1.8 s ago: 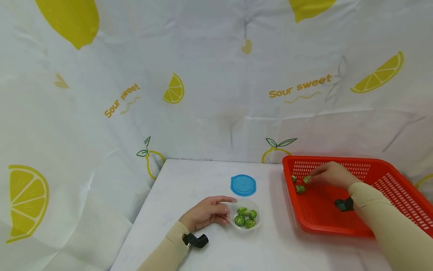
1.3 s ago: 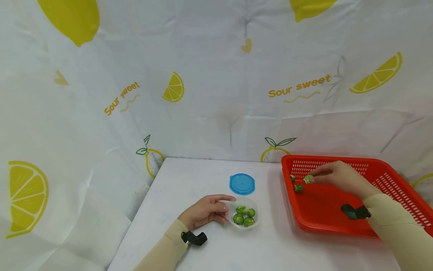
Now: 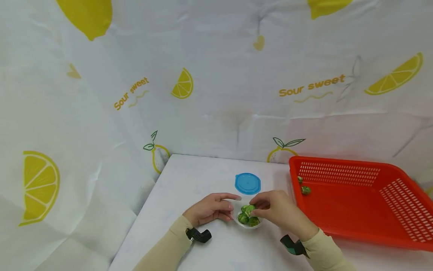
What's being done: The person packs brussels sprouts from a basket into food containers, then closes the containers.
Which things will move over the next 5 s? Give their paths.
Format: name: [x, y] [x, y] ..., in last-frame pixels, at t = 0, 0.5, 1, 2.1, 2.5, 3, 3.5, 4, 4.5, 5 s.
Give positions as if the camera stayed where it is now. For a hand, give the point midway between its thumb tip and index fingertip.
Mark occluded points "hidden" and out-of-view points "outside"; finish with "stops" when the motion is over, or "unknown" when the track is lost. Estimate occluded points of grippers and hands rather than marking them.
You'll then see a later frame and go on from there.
green brussels sprout: [250, 210] [248, 215] [247, 221] stops
green brussels sprout: [306, 190] [306, 190] [306, 190] [306, 190] [306, 190] [306, 190] [306, 189] [306, 190] [308, 189] [316, 186]
right hand: [255, 212] [252, 218] [253, 219] [315, 183] [317, 186] [315, 189] [312, 190] [314, 190] [315, 190] [323, 187]

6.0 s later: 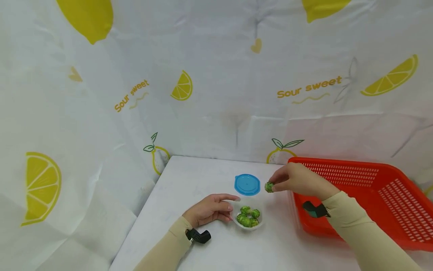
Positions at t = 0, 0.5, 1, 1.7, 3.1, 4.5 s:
green brussels sprout: [269, 187] [250, 200] [243, 205] [240, 209] stops
right hand: [275, 190] [255, 202] [248, 207] [246, 208] [311, 182] [306, 182]

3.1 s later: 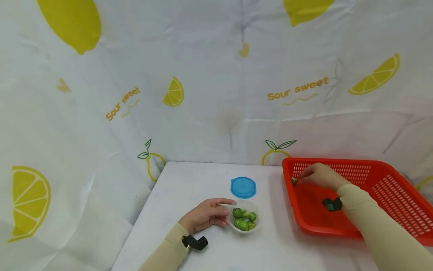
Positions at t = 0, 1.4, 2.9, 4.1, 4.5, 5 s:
green brussels sprout: [294, 181] [293, 180] [293, 180] [295, 181] [269, 190] [248, 206]
right hand: [306, 181] [301, 182] [300, 183] [301, 182] [275, 191] [254, 206]

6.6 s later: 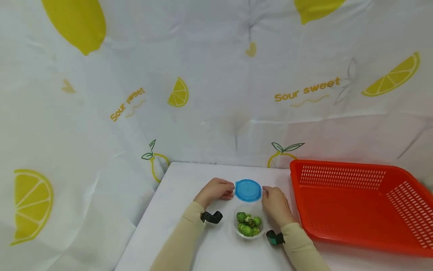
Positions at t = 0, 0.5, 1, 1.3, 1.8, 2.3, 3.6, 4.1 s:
round blue plastic lid: [248, 190] [248, 190] [248, 183] [247, 181] [247, 198] [247, 209] [248, 219] [248, 220]
left hand: [239, 187] [242, 190] [240, 183] [238, 182] [236, 192] [236, 198] [238, 206] [239, 212]
right hand: [269, 190] [266, 191] [267, 186] [269, 182] [270, 199] [270, 211] [265, 216] [268, 211]

